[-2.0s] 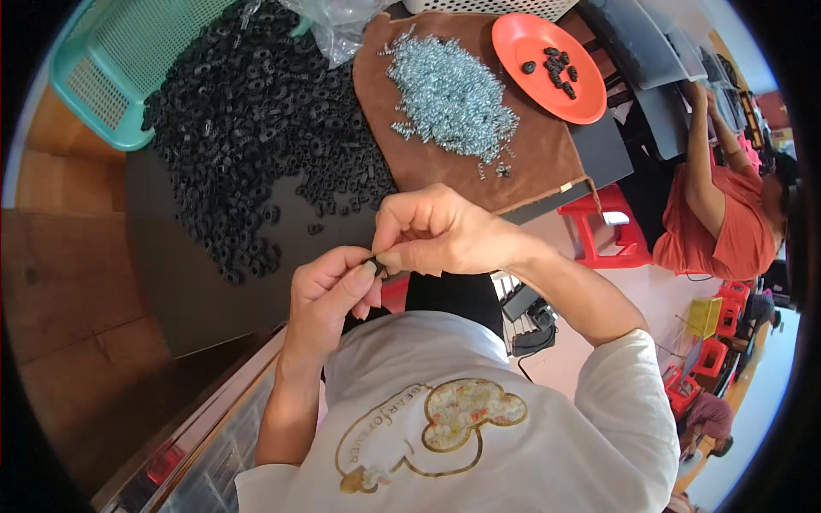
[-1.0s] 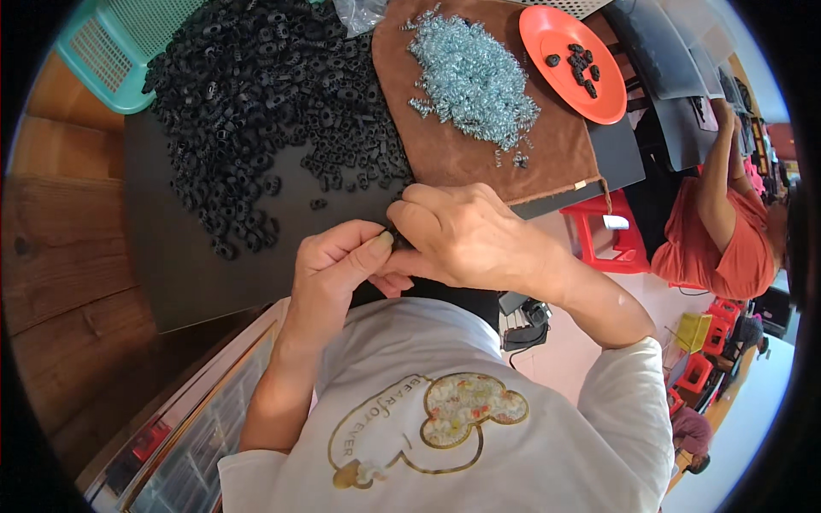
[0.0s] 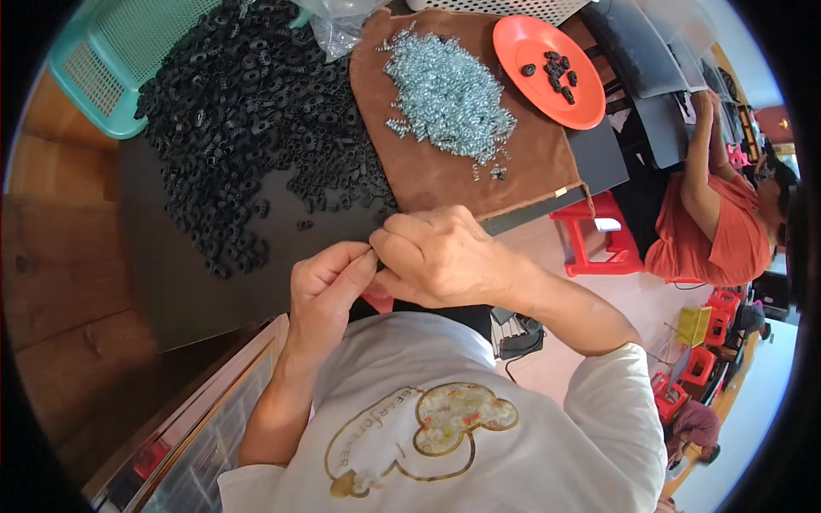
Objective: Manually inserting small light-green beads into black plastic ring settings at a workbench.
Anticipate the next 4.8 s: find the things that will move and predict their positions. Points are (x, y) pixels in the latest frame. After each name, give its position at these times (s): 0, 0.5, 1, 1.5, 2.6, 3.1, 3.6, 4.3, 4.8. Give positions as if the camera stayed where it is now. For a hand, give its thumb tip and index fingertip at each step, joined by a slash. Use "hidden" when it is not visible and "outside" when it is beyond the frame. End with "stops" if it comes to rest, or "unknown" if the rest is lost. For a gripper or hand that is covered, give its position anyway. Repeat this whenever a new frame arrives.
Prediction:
black plastic ring setting: (522, 134) (571, 95) hidden hidden hidden hidden hidden hidden hidden
black plastic ring setting: hidden hidden hidden (255, 211) (345, 254) (359, 252) (344, 247) hidden hidden
left hand: (368, 256)/(385, 260) (364, 254)/(387, 264) (375, 263)/(392, 269) (378, 267)/(387, 264) (319, 246)/(354, 249) (341, 243)/(362, 251) (327, 237)/(352, 245) (292, 226)/(335, 219) (288, 226)/(324, 204)
right hand: (389, 274)/(388, 243) (541, 91)/(561, 77) (360, 147)/(337, 120) (283, 203)/(278, 193) (396, 257)/(387, 237) (491, 182)/(486, 171) (391, 230)/(394, 215) (343, 236)/(344, 232) (340, 229)/(338, 217)

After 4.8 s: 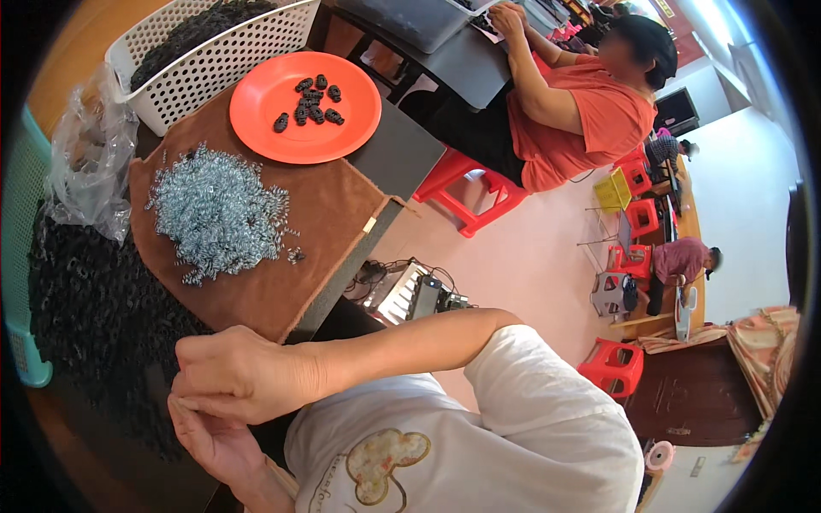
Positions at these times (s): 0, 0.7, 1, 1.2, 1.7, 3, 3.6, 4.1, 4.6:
black plastic ring setting: hidden (192, 440) (196, 462) (196, 460) (197, 459) (213, 417) (214, 414) (219, 419) (231, 418)
left hand: (175, 414)/(185, 382) (179, 447)/(195, 437) (185, 469)/(198, 460) (185, 467)/(198, 457) (187, 467)/(199, 455) (194, 421)/(216, 415) (197, 418)/(216, 410) (204, 420)/(223, 413) (216, 414)/(230, 407)
right hand: (198, 408)/(191, 399) (235, 365)/(211, 359) (234, 389)/(213, 387) (212, 399)/(194, 393) (198, 408)/(190, 404) (215, 404)/(210, 406) (212, 404)/(217, 404) (220, 409)/(228, 410) (230, 409)/(239, 412)

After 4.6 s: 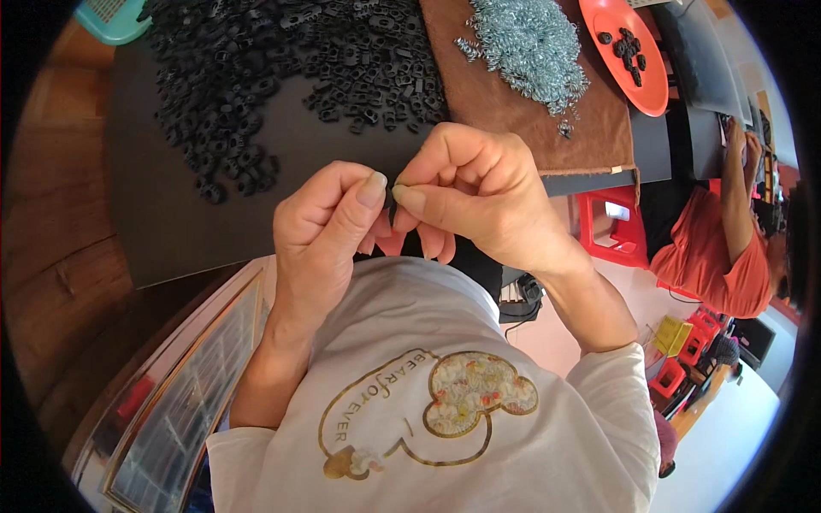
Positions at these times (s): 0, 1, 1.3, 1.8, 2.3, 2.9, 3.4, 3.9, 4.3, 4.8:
black plastic ring setting: (389, 201) (406, 183) (407, 207) (414, 200) (626, 70) hidden hidden hidden hidden hidden
black plastic ring setting: hidden hidden hidden hidden hidden hidden hidden hidden (304, 105) (374, 169)
left hand: (374, 181)/(390, 190) (387, 185)/(408, 203) (387, 198)/(413, 208) (403, 196)/(419, 204) (397, 202)/(419, 214) (416, 208)/(423, 219) (426, 220)/(429, 224) (430, 220)/(429, 222) (404, 205)/(422, 216) (316, 164)/(378, 184)
right hand: (410, 191)/(416, 203) (403, 228)/(418, 180) (415, 217)/(427, 183) (416, 215)/(419, 175) (611, 86)/(628, 64) (480, 120)/(476, 87) (343, 109)/(339, 83) (305, 103)/(292, 92) (329, 119)/(304, 92) (395, 185)/(377, 157)

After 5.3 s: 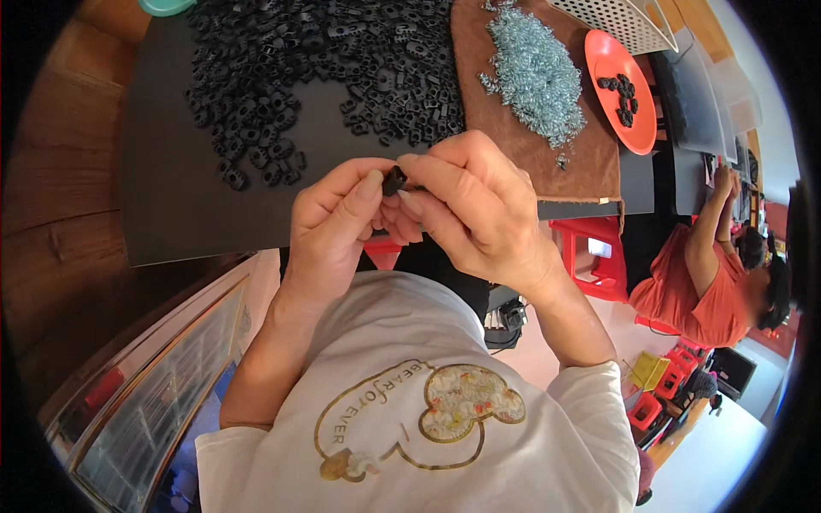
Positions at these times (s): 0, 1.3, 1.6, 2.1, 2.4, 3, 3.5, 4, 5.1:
black plastic ring setting: (394, 181) (409, 204) (412, 202) (413, 200) (412, 199) (409, 195) (407, 191) (408, 191) (392, 175)
left hand: (367, 171)/(404, 176) (391, 192)/(409, 204) stops
right hand: (422, 205)/(414, 166) (539, 150)/(542, 121) (548, 162)/(549, 138) (518, 130)/(515, 115) (516, 129)/(512, 116) (536, 136)/(530, 122) (537, 175)/(539, 167) (540, 179)/(530, 164) (422, 195)/(417, 166)

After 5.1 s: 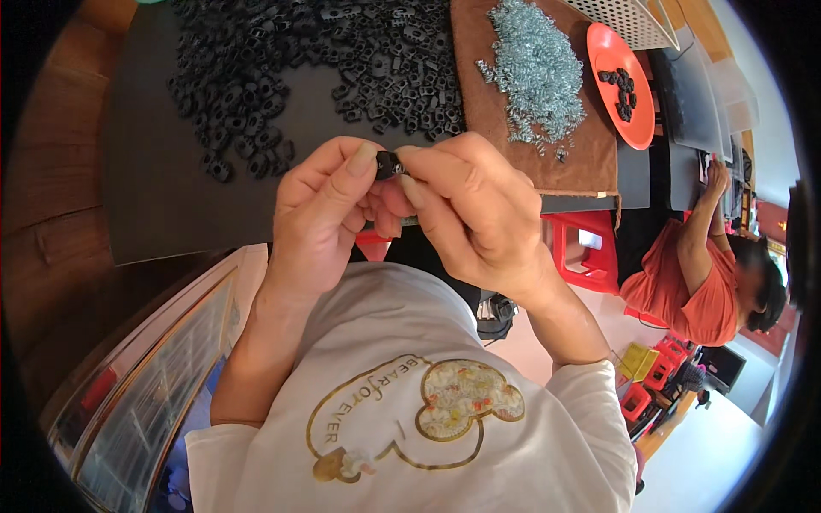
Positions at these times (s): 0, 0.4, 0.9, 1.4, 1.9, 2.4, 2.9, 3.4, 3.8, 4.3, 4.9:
black plastic ring setting: (387, 164) (348, 173) (316, 176) (325, 180) (322, 178) (371, 175) (397, 179) (399, 184) (402, 183) (404, 186) (409, 181)
small black plastic insert: hidden hidden hidden hidden (363, 124) (405, 168) (413, 176) (412, 180) (412, 178) hidden hidden
small light-green coil bead: (398, 168) (353, 170) (320, 173) (332, 177) (328, 177) hidden hidden hidden hidden hidden hidden
left hand: (354, 150)/(387, 162) (318, 165)/(353, 170) (288, 170)/(323, 173) (299, 171)/(331, 181) (295, 169)/(328, 179) (342, 166)/(371, 176) (373, 163)/(397, 177) (380, 169)/(397, 184) (383, 167)/(399, 187) (389, 172)/(399, 190) (393, 175)/(404, 190)
right hand: (419, 186)/(415, 155) (454, 150)/(451, 129) (410, 148)/(407, 134) (391, 127)/(392, 117) (382, 137)/(380, 123) (421, 164)/(418, 156) (424, 177)/(428, 172) (424, 184)/(434, 184) (427, 181)/(434, 183) (425, 184)/(434, 189) (427, 184)/(418, 185)

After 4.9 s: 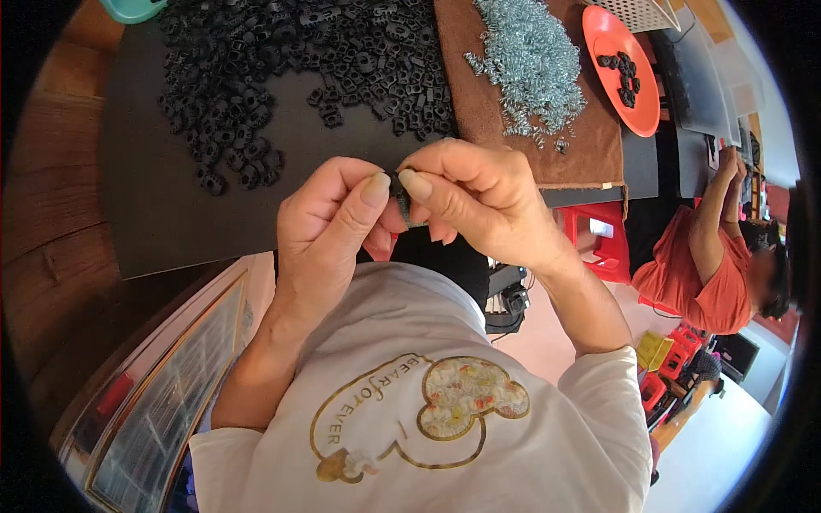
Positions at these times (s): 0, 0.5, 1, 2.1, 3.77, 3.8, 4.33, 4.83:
black plastic ring setting: hidden hidden hidden hidden (382, 146) (379, 151) (356, 191) (349, 177)
left hand: (377, 180)/(392, 193) (382, 180)/(401, 191) (389, 187)/(406, 206) (417, 207)/(424, 218) (345, 160)/(384, 171) (341, 160)/(381, 169) (342, 197)/(361, 180) (329, 181)/(352, 165)
right hand: (413, 187)/(406, 188) (401, 216)/(414, 158) (406, 219)/(419, 184) (514, 103)/(518, 82) (402, 157)/(382, 93) (397, 165)/(372, 103) outside (431, 343)/(438, 335)

